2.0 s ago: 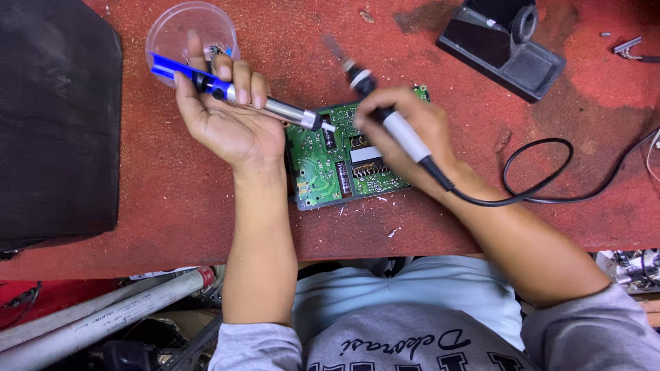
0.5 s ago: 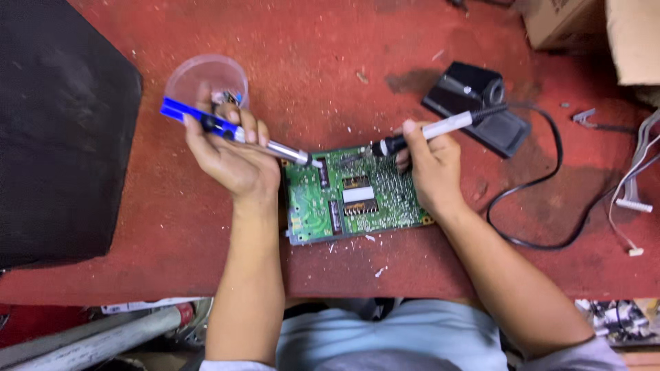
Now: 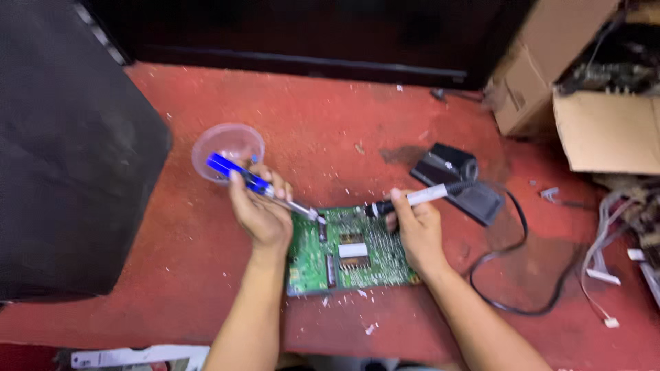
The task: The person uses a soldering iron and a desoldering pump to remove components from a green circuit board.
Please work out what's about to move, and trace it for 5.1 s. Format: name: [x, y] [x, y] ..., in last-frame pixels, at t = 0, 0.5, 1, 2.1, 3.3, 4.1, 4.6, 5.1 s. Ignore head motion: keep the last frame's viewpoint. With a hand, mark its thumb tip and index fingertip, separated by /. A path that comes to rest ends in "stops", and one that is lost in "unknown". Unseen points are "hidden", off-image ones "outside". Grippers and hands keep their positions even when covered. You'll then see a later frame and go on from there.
blue and silver desoldering pump: [266, 190] [277, 190] [281, 190] [317, 186] [270, 184] [270, 184] [276, 184] [251, 205]
white and black soldering iron: [404, 201] [402, 199] [403, 198] [441, 183] [406, 196] [405, 196] [406, 197] [410, 193]
left hand: [233, 176]/[249, 156] [254, 173]/[265, 153] [259, 173]/[271, 153] [335, 185]/[311, 151] [268, 170]/[237, 151] [267, 168]/[240, 150] [272, 168]/[256, 153] [208, 177]/[236, 147]
right hand: [398, 191]/[388, 199] [394, 189]/[385, 195] [392, 189]/[384, 195] [437, 171]/[424, 175] [393, 191]/[387, 197] [394, 189]/[387, 197] [394, 189]/[385, 193] [399, 185]/[390, 190]

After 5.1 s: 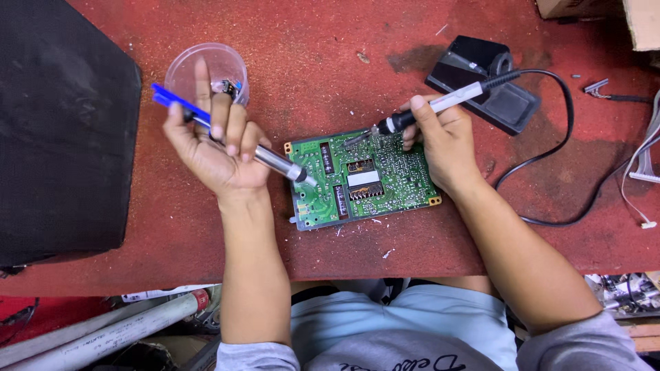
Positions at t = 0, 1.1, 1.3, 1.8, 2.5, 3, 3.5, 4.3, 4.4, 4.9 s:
blue and silver desoldering pump: [235, 138] [260, 108] [258, 119] [263, 117] [265, 116] [284, 109] [297, 104] [250, 110] stops
white and black soldering iron: [429, 108] [422, 112] [421, 113] [424, 113] [425, 112] [456, 97] [467, 95] [425, 112] stops
left hand: [173, 107]/[202, 62] [233, 87]/[235, 69] [193, 102]/[254, 102] [209, 103]/[253, 89] [220, 101]/[260, 85] [275, 97]/[291, 83] [318, 101]/[295, 66] [244, 92]/[230, 69] [244, 91]/[231, 70] [251, 93]/[236, 73]
right hand: [415, 99]/[404, 106] [407, 105]/[398, 110] [406, 106]/[397, 110] [408, 105]/[398, 111] [409, 106]/[400, 111] [447, 83]/[430, 90] [456, 83]/[442, 91] [401, 108]/[405, 114] stops

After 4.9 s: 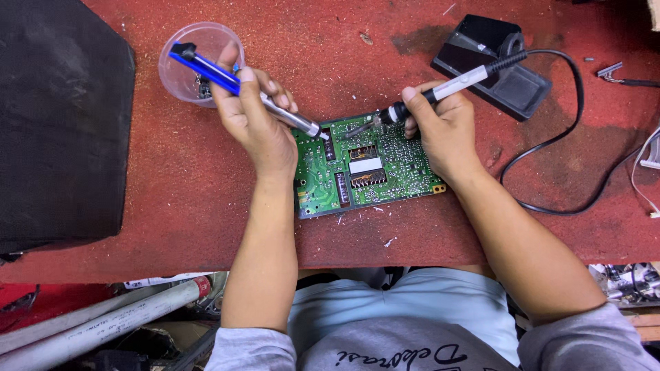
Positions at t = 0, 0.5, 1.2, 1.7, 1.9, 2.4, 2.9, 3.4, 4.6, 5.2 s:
blue and silver desoldering pump: [251, 94] [285, 90] [254, 122] [261, 119] [257, 119] [254, 97] [248, 93] [255, 96] [268, 88] [305, 83]
white and black soldering iron: [432, 95] [460, 83] [465, 80] [440, 91] [437, 93] [433, 93] [432, 95] [434, 95] [440, 92] [471, 77]
left hand: [248, 73]/[232, 51] [304, 76]/[280, 48] [163, 93]/[248, 131] [233, 82]/[236, 52] [225, 76]/[243, 47] [223, 75]/[230, 51] [208, 69]/[233, 44] [187, 83]/[256, 81] [236, 71]/[276, 62] [325, 83]/[323, 68]
right hand: [408, 91]/[410, 97] [435, 74]/[437, 78] [440, 71]/[442, 77] [411, 91]/[416, 94] [407, 93]/[410, 96] [405, 92]/[407, 92] [404, 95]/[405, 99] [406, 95]/[408, 98] [410, 91]/[415, 92] [442, 70]/[446, 73]

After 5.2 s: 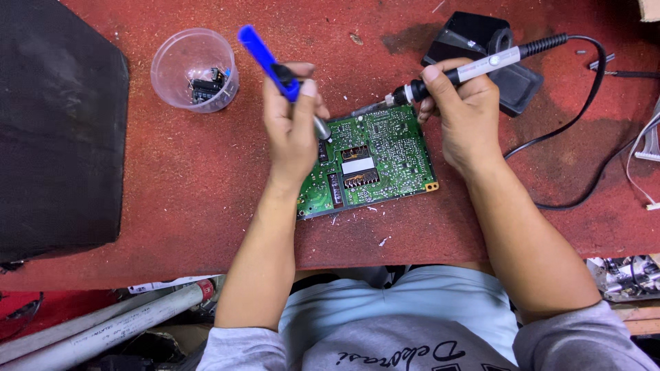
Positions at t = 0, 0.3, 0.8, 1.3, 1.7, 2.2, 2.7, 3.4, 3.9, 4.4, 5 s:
blue and silver desoldering pump: [290, 88] [302, 97] [219, 94] [206, 102] [262, 140] [254, 157] [245, 159] [256, 144] [245, 119] [278, 124] [222, 97]
white and black soldering iron: [456, 75] [453, 76] [427, 94] [430, 115] [435, 133] [475, 127] [497, 123] [475, 111] [471, 122] [497, 111] [484, 84]
green circuit board: [358, 163] [358, 163] [358, 163] [358, 163] [355, 162] [358, 132] [357, 123] [358, 137] [366, 155] stops
left hand: [310, 87]/[307, 72] [320, 98]/[312, 75] [211, 77]/[211, 56] [217, 78]/[213, 69] [278, 135]/[267, 139] [273, 154]/[265, 137] [261, 149]/[254, 125] [270, 140]/[274, 131] [265, 105]/[263, 96] [293, 125]/[291, 120] [130, 96]/[231, 102]
right hand: [427, 70]/[431, 73] [424, 71]/[429, 74] [396, 96]/[399, 96] [414, 116]/[408, 97] [413, 143]/[417, 113] [436, 138]/[467, 113] [453, 134]/[495, 104] [444, 113]/[458, 84] [447, 114]/[451, 89] [506, 96]/[472, 92] [467, 66]/[458, 90]

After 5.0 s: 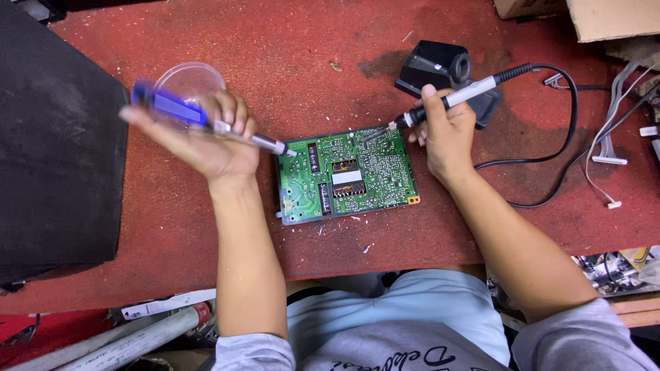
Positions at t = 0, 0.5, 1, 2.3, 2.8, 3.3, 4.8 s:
blue and silver desoldering pump: [211, 123] [245, 145] [312, 149] [257, 122] stops
white and black soldering iron: [444, 103] [456, 97] [459, 98] [465, 99] stops
left hand: [132, 125]/[219, 126] [203, 110]/[244, 77] [298, 120]/[313, 85] [224, 105]/[235, 84] stops
right hand: [428, 88]/[423, 108] [445, 79]/[438, 95] [448, 80]/[436, 97] stops

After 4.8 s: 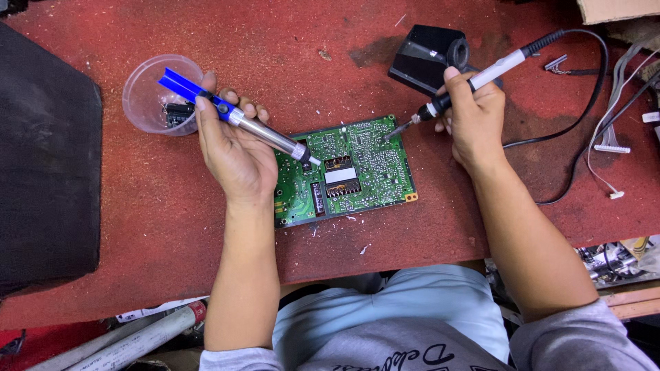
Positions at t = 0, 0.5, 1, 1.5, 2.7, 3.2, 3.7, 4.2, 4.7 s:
blue and silver desoldering pump: [239, 118] [240, 119] [240, 119] [241, 119] [238, 133] [200, 137] [216, 131] stops
white and black soldering iron: [469, 85] [466, 85] [466, 85] [467, 84] [462, 89] [488, 137] [465, 106] [464, 108] [466, 126]
left hand: [201, 103]/[211, 79] [201, 104]/[210, 80] [202, 105]/[210, 79] [201, 104]/[210, 80] [194, 117]/[225, 103] [178, 133]/[203, 107] [218, 126]/[242, 111] [221, 130]/[244, 113] [223, 127]/[248, 113]
right hand: [450, 71]/[438, 91] [448, 70]/[441, 95] [448, 70]/[442, 95] [449, 69]/[443, 95] [443, 74]/[437, 98] [456, 123]/[461, 123] [437, 100]/[439, 103] [437, 100]/[438, 105] [434, 114]/[438, 116]

